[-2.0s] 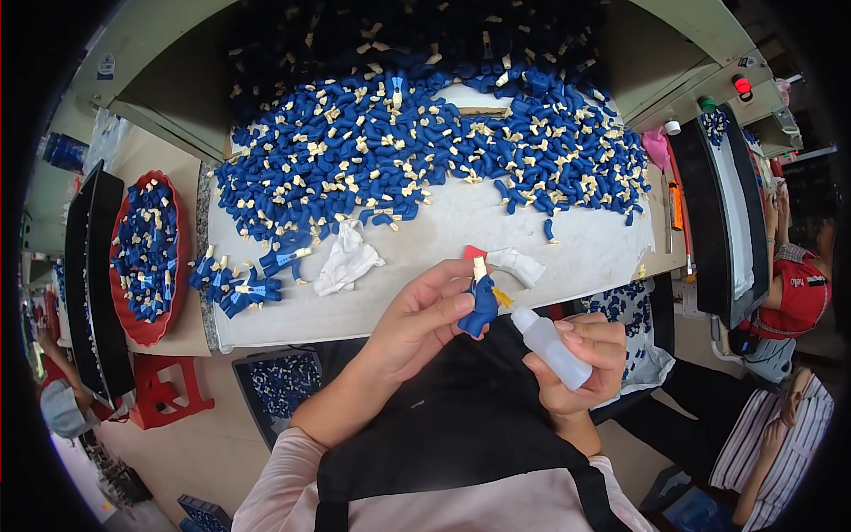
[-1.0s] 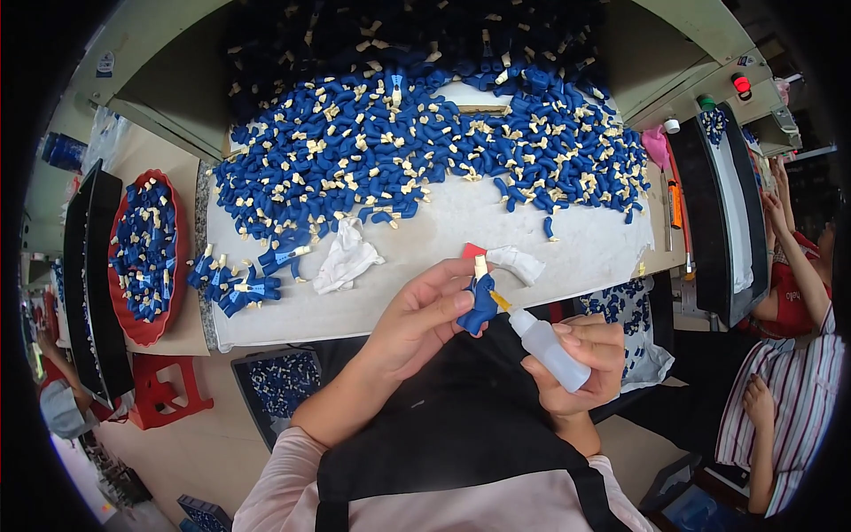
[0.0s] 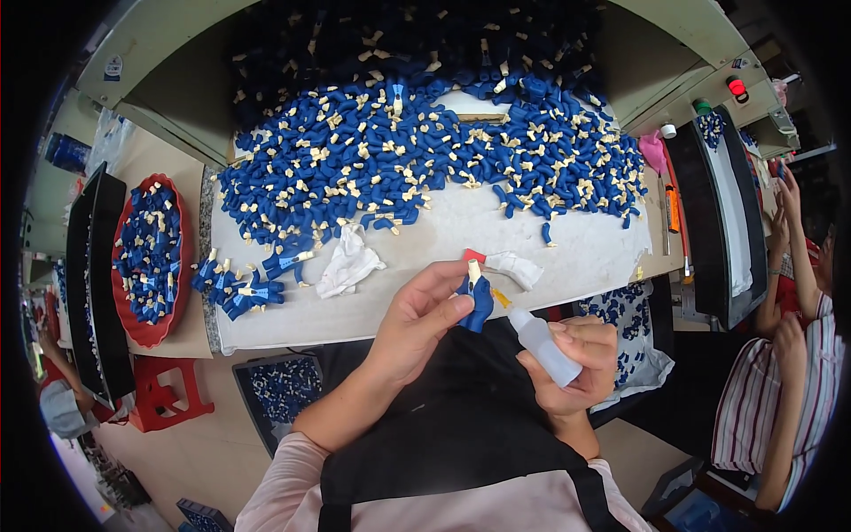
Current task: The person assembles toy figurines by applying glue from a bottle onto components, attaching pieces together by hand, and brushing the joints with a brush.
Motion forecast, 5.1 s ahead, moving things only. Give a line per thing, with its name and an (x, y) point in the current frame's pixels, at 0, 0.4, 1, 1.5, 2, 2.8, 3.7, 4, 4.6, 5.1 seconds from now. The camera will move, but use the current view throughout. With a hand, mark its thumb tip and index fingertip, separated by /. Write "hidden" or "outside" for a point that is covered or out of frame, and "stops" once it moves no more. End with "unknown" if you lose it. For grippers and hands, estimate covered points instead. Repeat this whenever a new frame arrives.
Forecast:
blue toy figurine body: (477, 301) (473, 297) (459, 284) (427, 272) (486, 299) (494, 306) stops
glue bottle with yellow nozzle: (543, 346) (538, 349) (601, 333) (541, 241) (584, 291) (554, 327) (548, 330) (544, 329) stops
small blue figurine arm: (547, 233) (547, 233) (547, 233) (544, 227) (547, 277) (513, 302) (512, 305) stops
left hand: (469, 303)/(476, 268) (469, 299)/(471, 265) (451, 286)/(453, 253) (423, 272)/(420, 239) (476, 300)/(478, 270) (491, 316)/(490, 283) (481, 313)/(484, 286) stops
right hand: (512, 352)/(560, 337) (509, 359)/(553, 340) (574, 331)/(611, 320) (537, 246)/(554, 234) (544, 286)/(549, 271) (516, 312)/(525, 303) (510, 314)/(520, 306) stops

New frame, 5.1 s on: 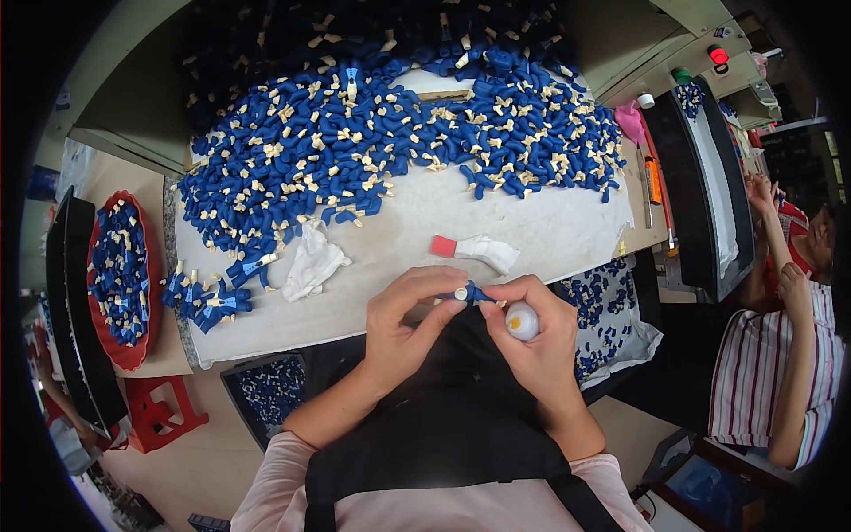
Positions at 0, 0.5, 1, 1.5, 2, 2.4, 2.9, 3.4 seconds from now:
blue toy figurine body: (465, 294) (463, 295) (464, 291) (472, 293) (463, 288) (458, 278) (426, 267) (422, 272)
glue bottle with yellow nozzle: (521, 321) (524, 310) (506, 328) (528, 313) (515, 299) (509, 284) (461, 278) (453, 279)
small blue figurine arm: (483, 295) (481, 289) (479, 290) (486, 290) (476, 281) (470, 271) hidden hidden
left hand: (457, 302)/(457, 280) (460, 303)/(458, 273) (464, 303)/(463, 280) (462, 303)/(464, 279) (460, 294)/(459, 270) (451, 282)/(451, 262) (423, 275)/(424, 253) (420, 275)/(416, 254)
right hand: (487, 308)/(495, 295) (488, 303)/(496, 289) (487, 312)/(493, 293) (488, 302)/(497, 289) (481, 290)/(486, 282) (475, 278)/(480, 272) (449, 278)/(459, 265) (441, 282)/(452, 265)

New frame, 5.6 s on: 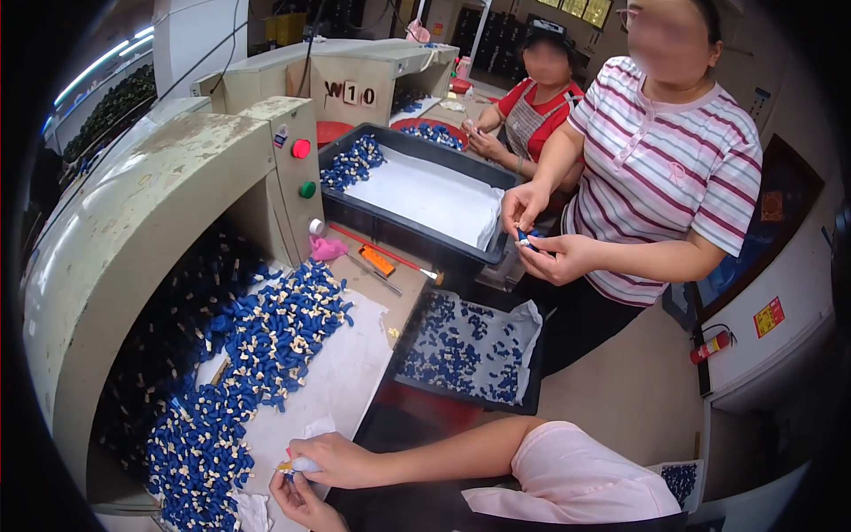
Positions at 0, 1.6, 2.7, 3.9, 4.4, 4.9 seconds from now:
blue toy figurine body: (287, 476) (314, 424) (294, 467) (308, 460) stops
glue bottle with yellow nozzle: (303, 464) (343, 423) (318, 461) (335, 451) (322, 446) (333, 456)
left hand: (294, 477)/(282, 468) (315, 433)/(304, 424) (298, 471)/(289, 463) (308, 466)/(299, 457) (300, 467)/(287, 458) (296, 471)/(291, 465)
right hand: (303, 472)/(299, 456) (329, 434)/(327, 410) (311, 469)/(304, 453) (319, 461)/(313, 451) (307, 463)/(298, 447) (318, 475)/(300, 451)

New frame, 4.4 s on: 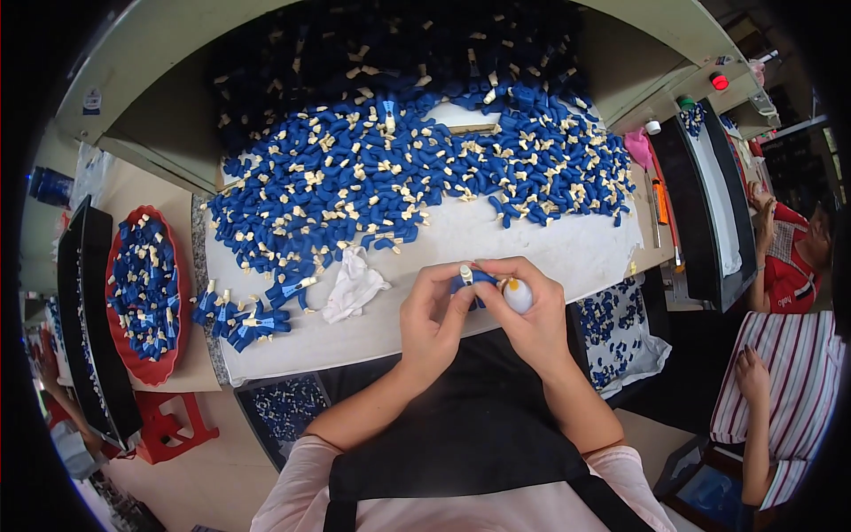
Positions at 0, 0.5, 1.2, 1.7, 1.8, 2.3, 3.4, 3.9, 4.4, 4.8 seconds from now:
blue toy figurine body: (468, 282) (481, 286) (475, 300) (473, 303) (473, 304) (461, 300) (460, 293) (458, 297) (481, 295) (490, 304)
glue bottle with yellow nozzle: (517, 294) (526, 315) (526, 319) (514, 322) (511, 324) (496, 318) (506, 308) (499, 311) (525, 319) (528, 343)
small blue figurine arm: (483, 277) hidden hidden hidden hidden hidden hidden hidden (489, 294) (479, 306)
left hand: (468, 289)/(464, 268) (460, 289)/(459, 278) (458, 299)/(446, 281) (469, 314)/(460, 299) (467, 315)/(460, 301) (458, 309)/(452, 293) (460, 300)/(456, 283) (453, 303)/(451, 287) (468, 297)/(465, 279) (470, 307)/(473, 286)
right hand: (480, 292)/(488, 270) (482, 315)/(497, 278) (494, 317)/(502, 283) (490, 317)/(492, 301) (488, 320)/(494, 304) (476, 320)/(492, 302) (480, 297)/(486, 290) (477, 300)/(482, 294) (488, 311)/(504, 281) (492, 328)/(510, 293)

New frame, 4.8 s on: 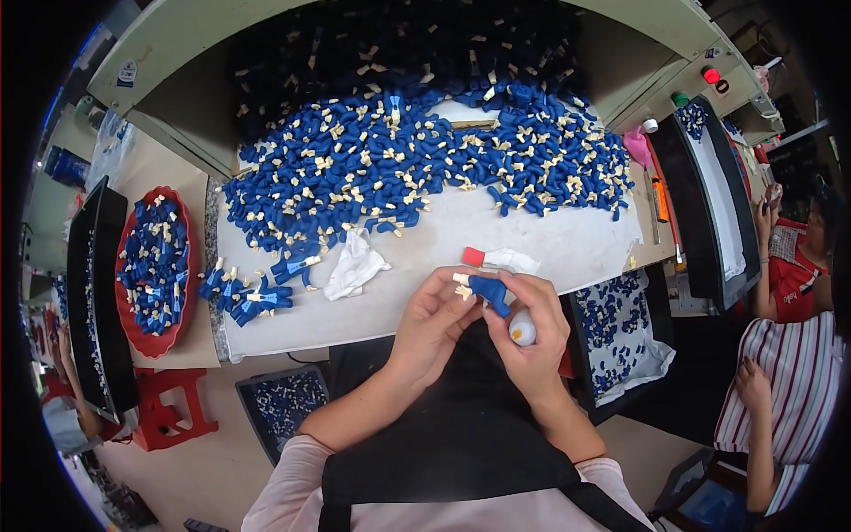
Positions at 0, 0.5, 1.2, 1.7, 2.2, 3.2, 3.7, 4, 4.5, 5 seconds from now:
blue toy figurine body: (485, 289) (495, 305) (505, 299) (490, 294) (511, 288) (496, 280) (467, 255) (422, 246) (390, 257) (391, 266)
glue bottle with yellow nozzle: (523, 329) (521, 346) (530, 332) (516, 336) (538, 320) (522, 306) (502, 284) (461, 272) (428, 283) (423, 298)
small blue figurine arm: (475, 290) (473, 314) (490, 305) (471, 304) (495, 295) hidden hidden hidden hidden hidden
left hand: (465, 291)/(469, 271) (468, 292)/(496, 278) (480, 286)/(501, 272) (464, 280)/(486, 266) (484, 274)/(509, 257) (472, 263)/(498, 249) (437, 243)/(466, 225) (392, 238)/(412, 225) (359, 247)/(384, 232) (363, 248)/(389, 232)
right hand: (487, 313)/(505, 277) (504, 318)/(509, 291) (507, 301)/(514, 282) (492, 300)/(500, 276) (501, 295)/(517, 274) (482, 280)/(503, 266) (450, 259)/(477, 230) (409, 254)/(426, 223) (377, 271)/(396, 235) (365, 284)/(391, 246)

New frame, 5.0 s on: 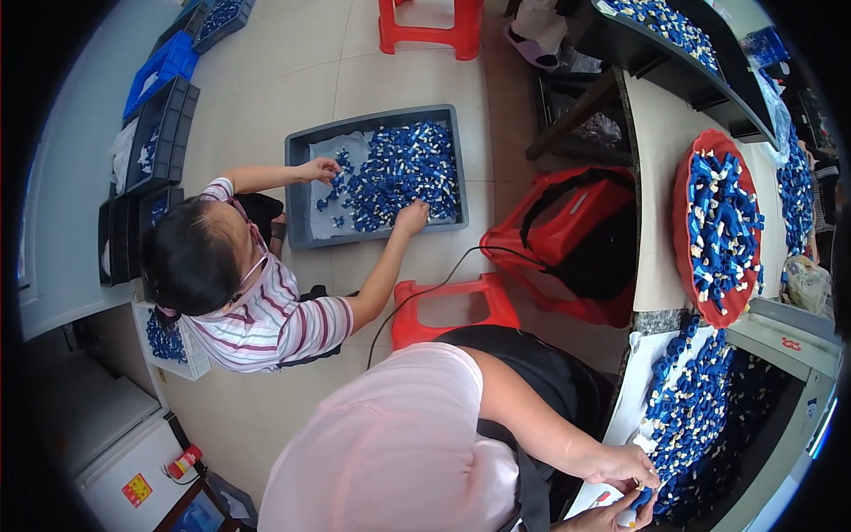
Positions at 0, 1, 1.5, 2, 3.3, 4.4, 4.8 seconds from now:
blue toy figurine body: (642, 496) (624, 499) (625, 496) (621, 497) (604, 492) (601, 502) (601, 501)
glue bottle with yellow nozzle: (626, 517) (608, 517) (609, 514) (605, 515) (584, 513) (582, 531) (581, 527)
small blue figurine arm: hidden hidden hidden hidden (601, 486) (601, 508) (598, 509)
left hand: (657, 484)/(654, 490) (638, 490)/(635, 493) (637, 486)/(634, 490) (635, 487)/(633, 491) (620, 481)/(613, 483) (604, 500)/(612, 498) (600, 499)/(611, 498)
right hand: (644, 489)/(651, 499) (622, 495)/(631, 498) (625, 492)/(633, 494) (620, 495)/(630, 497) (599, 485)/(615, 498) (590, 510)/(604, 513) (592, 507)/(601, 509)

